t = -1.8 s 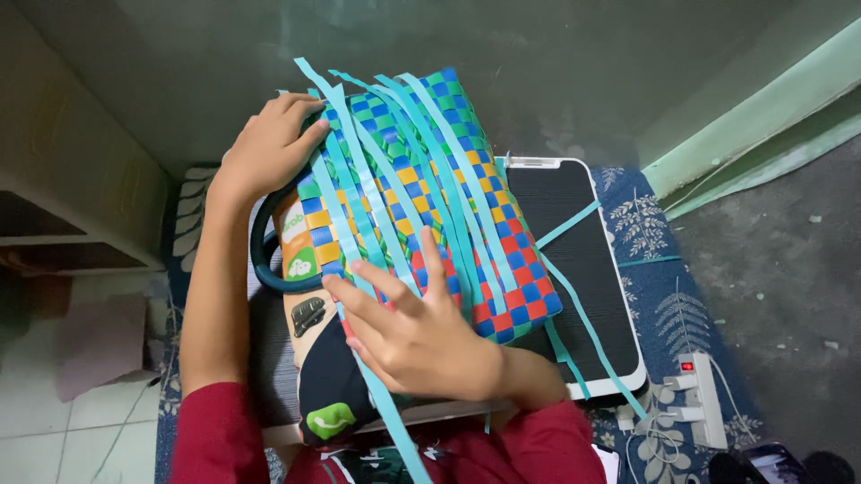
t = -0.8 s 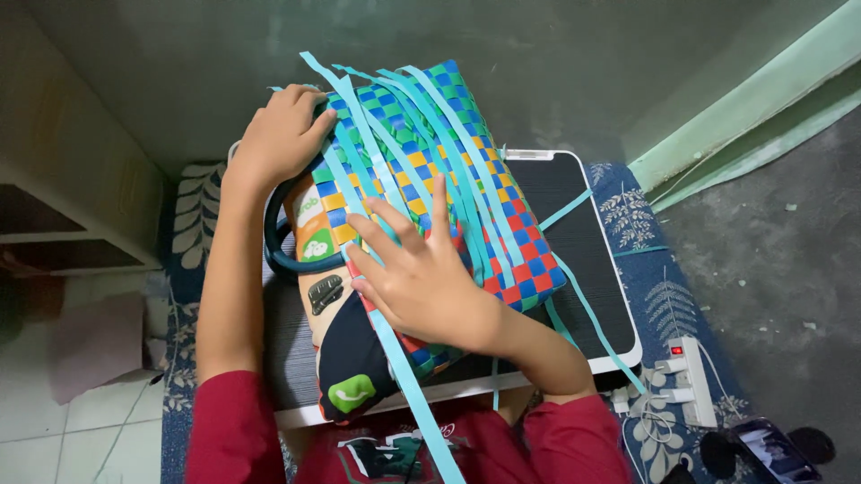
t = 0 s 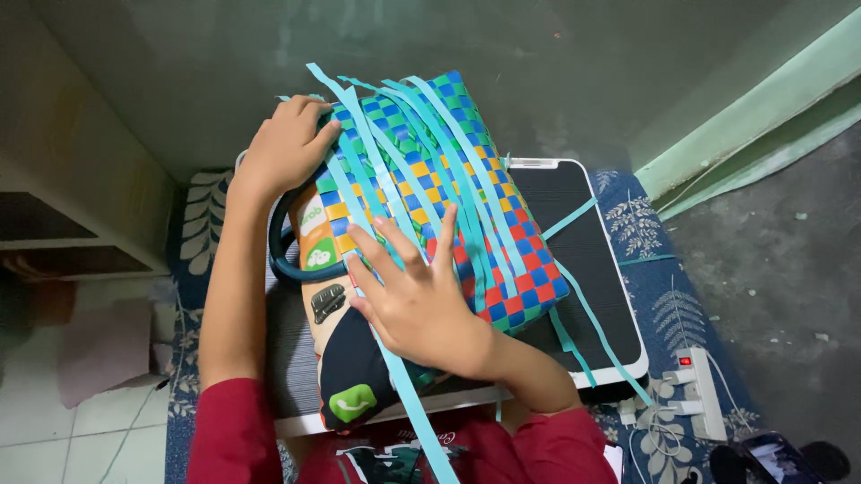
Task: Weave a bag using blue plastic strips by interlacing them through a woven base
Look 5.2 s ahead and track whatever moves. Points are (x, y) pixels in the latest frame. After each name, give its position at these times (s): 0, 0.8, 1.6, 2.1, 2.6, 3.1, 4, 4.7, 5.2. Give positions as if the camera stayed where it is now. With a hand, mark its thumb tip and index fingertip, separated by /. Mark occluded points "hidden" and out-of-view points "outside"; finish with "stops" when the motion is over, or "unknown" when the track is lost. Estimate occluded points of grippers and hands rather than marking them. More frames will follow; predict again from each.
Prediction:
long light blue plastic strip: (378, 329) (379, 323) (381, 329) (379, 329) (382, 327) (384, 327) (379, 309) stops
right hand: (348, 294)/(352, 260) (350, 267)/(343, 239) (339, 245)/(340, 239) (345, 240)/(342, 223) (339, 235)/(343, 227) (337, 227)/(349, 222) (340, 209)/(343, 208) (325, 225)/(336, 209) (335, 220)/(345, 199)

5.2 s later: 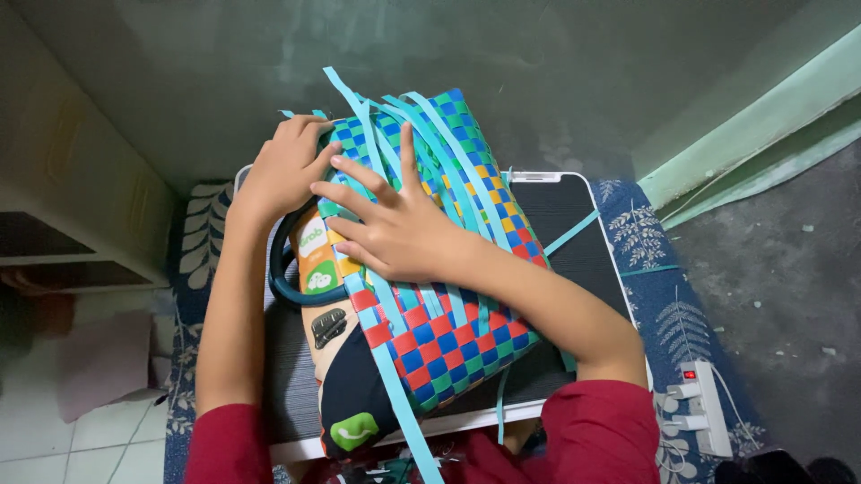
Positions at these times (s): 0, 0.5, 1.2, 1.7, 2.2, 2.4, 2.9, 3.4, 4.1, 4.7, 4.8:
long light blue plastic strip: (375, 336) (375, 333) (373, 318) (371, 315) (375, 316) (374, 317) (375, 318) stops
left hand: (335, 140)/(336, 129) (335, 141)/(337, 128) (335, 138)/(332, 119) (306, 155)/(283, 206) (313, 161)/(273, 241) (313, 161)/(269, 237) (325, 213)/(280, 240) (323, 241)/(262, 237) (319, 241)/(275, 239) (324, 236)/(285, 239) (324, 237)/(284, 240)
right hand: (331, 245)/(340, 222) (330, 249)/(338, 226) (336, 239)/(339, 222) (334, 231)/(340, 225) (324, 231)/(345, 218) (330, 213)/(323, 202) (331, 193)/(320, 192) (317, 200)/(303, 105) (323, 196)/(304, 120) (321, 209)/(303, 127) (321, 207)/(300, 126)

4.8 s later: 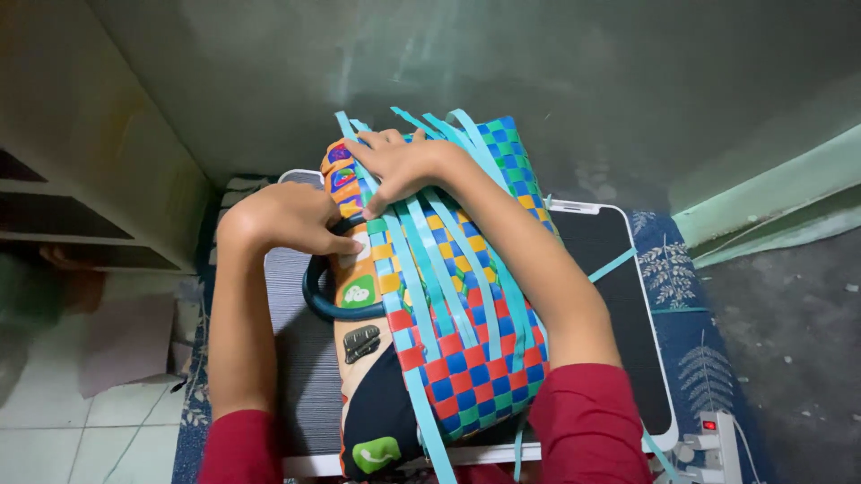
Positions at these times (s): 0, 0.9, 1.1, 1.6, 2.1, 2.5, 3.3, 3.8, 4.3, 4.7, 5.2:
left hand: (361, 249)/(319, 248) (348, 248)/(316, 246) (345, 239)/(324, 235) (357, 187)/(351, 206) (355, 198)/(354, 203) (357, 195)/(354, 203) (368, 189)/(366, 199) (381, 204)/(379, 206) (378, 195)/(375, 198) (379, 200)/(378, 207) (378, 196)/(369, 198)
right hand: (359, 218)/(346, 136) (359, 207)/(336, 132) (355, 209)/(336, 128) (354, 182)/(343, 112) (362, 189)/(344, 118) (360, 190)/(342, 119) (364, 182)/(351, 119) (373, 180)/(359, 120) (376, 179)/(357, 120) stops

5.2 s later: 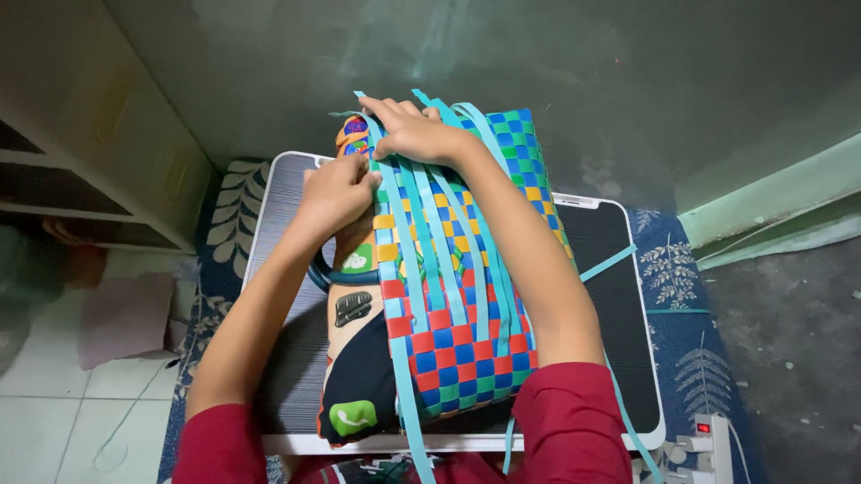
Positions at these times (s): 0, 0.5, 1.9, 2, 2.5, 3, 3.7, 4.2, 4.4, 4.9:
left hand: (376, 178)/(368, 181) (375, 186)/(366, 186) (378, 157)/(372, 169) (373, 147)/(366, 141) (374, 150)/(371, 139) (370, 120)/(363, 112) (373, 150)/(366, 121) (371, 148)/(371, 134) (369, 147)/(367, 136) (362, 149)/(370, 145)

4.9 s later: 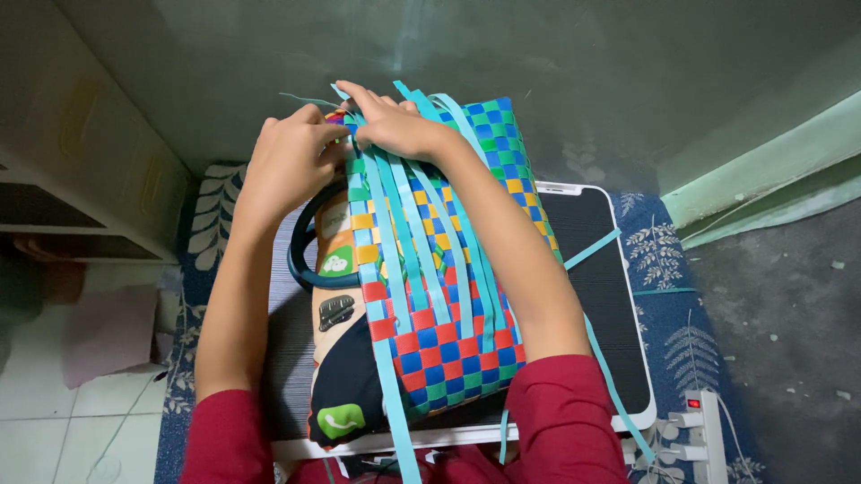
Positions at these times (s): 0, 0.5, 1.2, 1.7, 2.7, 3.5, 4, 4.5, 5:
left hand: (339, 149)/(347, 144) (339, 151)/(339, 160) (338, 162)/(343, 158) (340, 169)/(341, 167) (356, 149)/(350, 167) (361, 138)/(353, 169) (356, 139)/(325, 159) (358, 154)/(356, 166) (359, 153)/(354, 167)

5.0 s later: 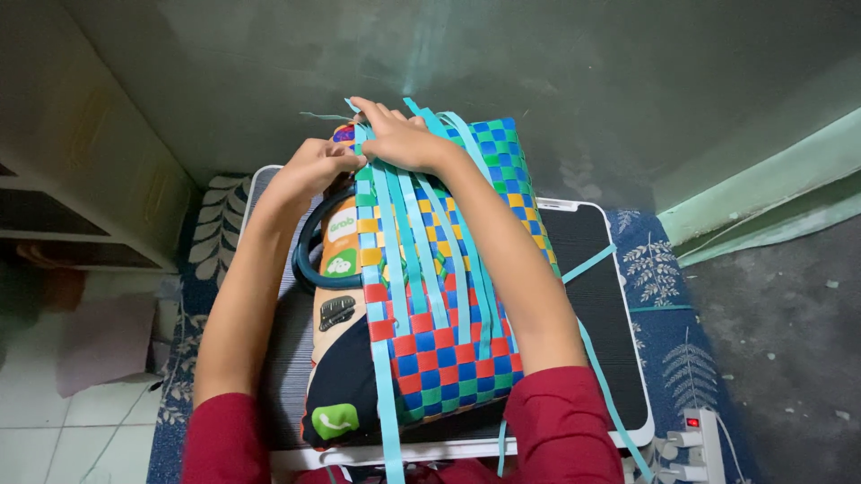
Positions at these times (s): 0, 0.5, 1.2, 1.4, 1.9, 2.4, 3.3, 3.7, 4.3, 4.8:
multicolored woven bag stuffed with a pillow: (424, 263) (426, 265) (427, 264) (428, 266) (426, 258) (422, 287) (438, 289) (439, 283) (434, 275) (436, 272)
long light blue plastic strip: (377, 308) (378, 305) (377, 294) (379, 292) (376, 269) (364, 286) (364, 283) (362, 257) (360, 249) (361, 246)
left hand: (361, 163)/(356, 176) (361, 153)/(346, 178) (360, 153)/(351, 172) (360, 164)/(354, 173) (355, 141)/(344, 170) (372, 429)/(394, 394) (384, 390)/(377, 368) (387, 336)/(364, 325) (377, 329)/(355, 319) (389, 337)/(372, 328)
right hand: (368, 158)/(353, 100) (362, 156)/(354, 98) (358, 152)/(356, 98) (367, 155)/(355, 99) (366, 122)/(356, 58) (419, 290)/(370, 239) (431, 372)/(410, 330) (432, 368)/(422, 318) (432, 366)/(421, 325) (429, 370)/(420, 327)

